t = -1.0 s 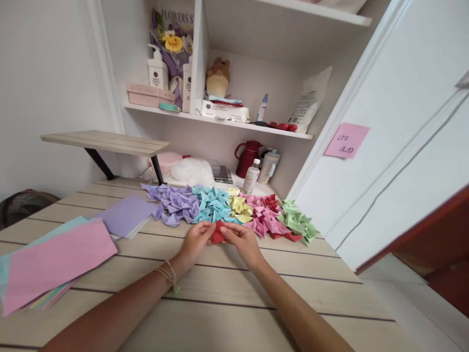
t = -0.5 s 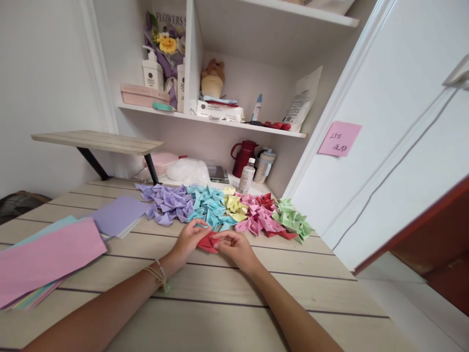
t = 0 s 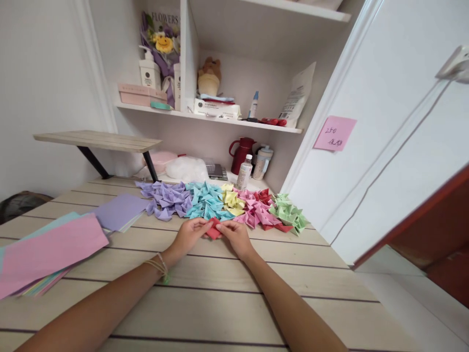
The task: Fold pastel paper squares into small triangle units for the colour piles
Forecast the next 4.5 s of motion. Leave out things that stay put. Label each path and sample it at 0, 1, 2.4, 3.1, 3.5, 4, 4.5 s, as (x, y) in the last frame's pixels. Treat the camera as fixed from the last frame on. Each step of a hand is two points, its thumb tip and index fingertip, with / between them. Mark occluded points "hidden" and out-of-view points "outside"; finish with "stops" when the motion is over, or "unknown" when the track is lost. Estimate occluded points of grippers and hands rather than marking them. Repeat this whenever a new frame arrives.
left hand: (213, 226)/(212, 228) (214, 232)/(210, 230) (214, 232)/(213, 229) (211, 230)/(212, 232) (208, 226)/(209, 224) (218, 240)/(215, 232) (213, 232)/(205, 232)
right hand: (218, 226)/(217, 228) (216, 228)/(212, 228) (215, 233)/(214, 222) (216, 231)/(216, 234) (213, 232)/(212, 235) (218, 234)/(215, 235) (214, 237)/(215, 228)

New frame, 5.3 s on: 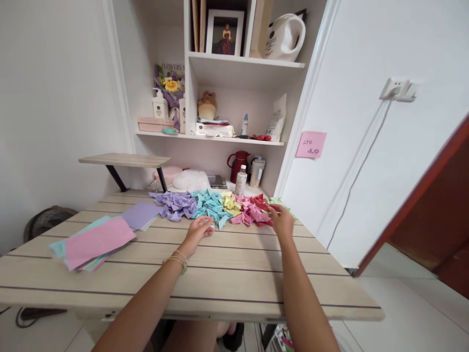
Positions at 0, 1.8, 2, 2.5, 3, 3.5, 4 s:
red folded paper: (268, 208) (266, 227) stops
pink paper square: (99, 242) (156, 214) (102, 193) (87, 243) (153, 224) (221, 219) (220, 217)
lavender paper square: hidden hidden (91, 198) (91, 221) (92, 242) stops
light blue paper square: hidden hidden (100, 211) (53, 256) stops
left hand: (214, 221)/(212, 220) (220, 220)/(220, 222) (219, 228)/(218, 230) (220, 232)/(220, 233) unknown
right hand: (269, 209)/(267, 208) (183, 213)/(174, 210) (128, 206)/(125, 204) (114, 247)/(114, 249) (174, 225)/(170, 224) (231, 224)/(231, 223) (229, 224)/(229, 226)

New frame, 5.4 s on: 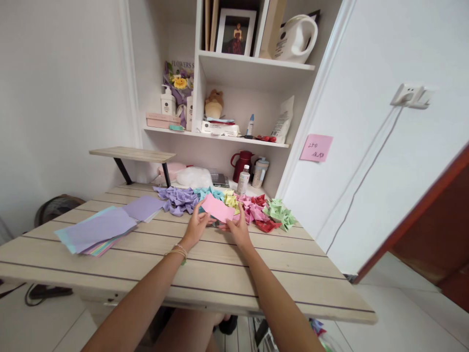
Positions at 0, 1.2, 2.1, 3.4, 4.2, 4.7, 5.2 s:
pink paper square: (218, 208) (218, 212) (218, 213) (221, 218) (219, 232) (215, 229) (219, 222)
left hand: (212, 215)/(205, 203) (213, 216)/(211, 216) (218, 224)/(216, 215) (214, 218)/(213, 222) (217, 220)/(215, 223) (215, 218)/(212, 220) (213, 216)/(213, 220)
right hand: (226, 218)/(231, 207) (221, 223)/(222, 223) (224, 220)/(224, 223) (225, 221)/(226, 213) (226, 226)/(223, 222) (222, 228)/(220, 224) (225, 222)/(225, 222)

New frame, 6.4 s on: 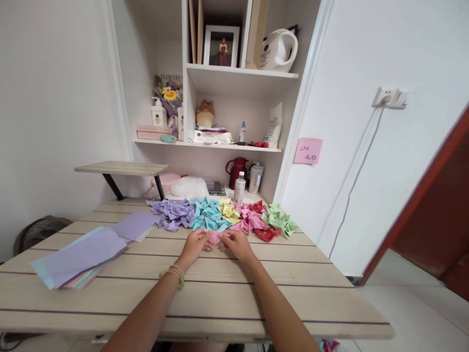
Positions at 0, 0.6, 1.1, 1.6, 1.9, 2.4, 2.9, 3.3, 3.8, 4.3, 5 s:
left hand: (214, 232)/(211, 237) (217, 238)/(217, 238) (216, 235)/(217, 243) (216, 233)/(217, 236) (213, 234)/(214, 232) (217, 237)/(217, 238) (215, 236)/(214, 239) (215, 234)/(214, 238) (216, 238)/(217, 237) (217, 237)/(213, 233) (218, 243)/(216, 245)
right hand: (220, 236)/(218, 241) (222, 234)/(218, 239) (221, 233)/(224, 233) (222, 231)/(223, 235) (221, 233)/(220, 231) (218, 239)/(215, 234) (216, 241)/(216, 239) (217, 238)/(214, 242) (219, 238)/(215, 238) (223, 240)/(219, 237) (217, 240)/(216, 243)

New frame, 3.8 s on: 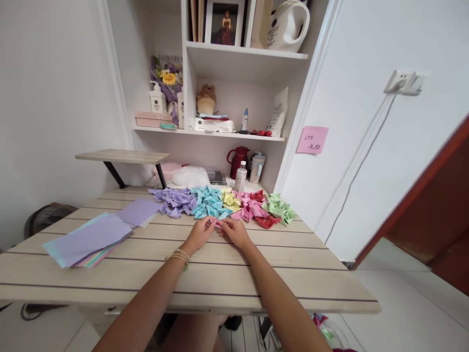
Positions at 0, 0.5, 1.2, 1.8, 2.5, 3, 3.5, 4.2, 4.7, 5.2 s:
pink paper square: (216, 223) (219, 224) (216, 230) (215, 228) (218, 224) (218, 215) (248, 214) hidden hidden hidden
lavender paper square: (92, 238) (92, 238) (92, 238) (92, 238) (92, 238) (92, 238) (92, 238) (91, 242) (214, 219) (215, 213)
left hand: (217, 224)/(219, 223) (218, 223)/(215, 220) (220, 229)/(218, 231) (212, 218)/(212, 223) (211, 217)/(209, 219) (206, 214)/(205, 217) (209, 216)/(210, 218) (214, 223)/(212, 221) (212, 217)/(205, 204) (210, 217)/(208, 216)
right hand: (220, 224)/(217, 225) (224, 226)/(220, 223) (219, 226)/(217, 229) (219, 227)/(218, 230) (216, 226)/(219, 223) (225, 220)/(224, 220) (244, 213)/(247, 204) (107, 255)/(98, 255) (231, 222)/(226, 218) (224, 219)/(225, 218)

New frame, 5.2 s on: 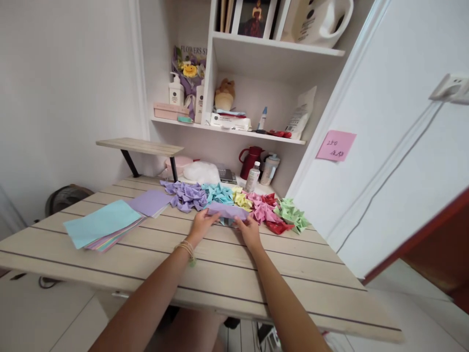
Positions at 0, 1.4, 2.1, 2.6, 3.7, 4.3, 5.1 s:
lavender paper square: (226, 211) (218, 208) (219, 191) (228, 205) (232, 197) (231, 198) (231, 201)
left hand: (221, 215)/(218, 214) (223, 220)/(220, 223) (222, 201)/(219, 205) (227, 208)/(229, 212) (231, 204)/(232, 203) (228, 199)/(230, 206) (229, 199)/(230, 206)
right hand: (235, 218)/(235, 217) (231, 219)/(230, 223) (231, 208)/(223, 205) (238, 207)/(234, 209) (237, 204)/(242, 201) (236, 204)/(235, 212) (235, 205)/(231, 210)

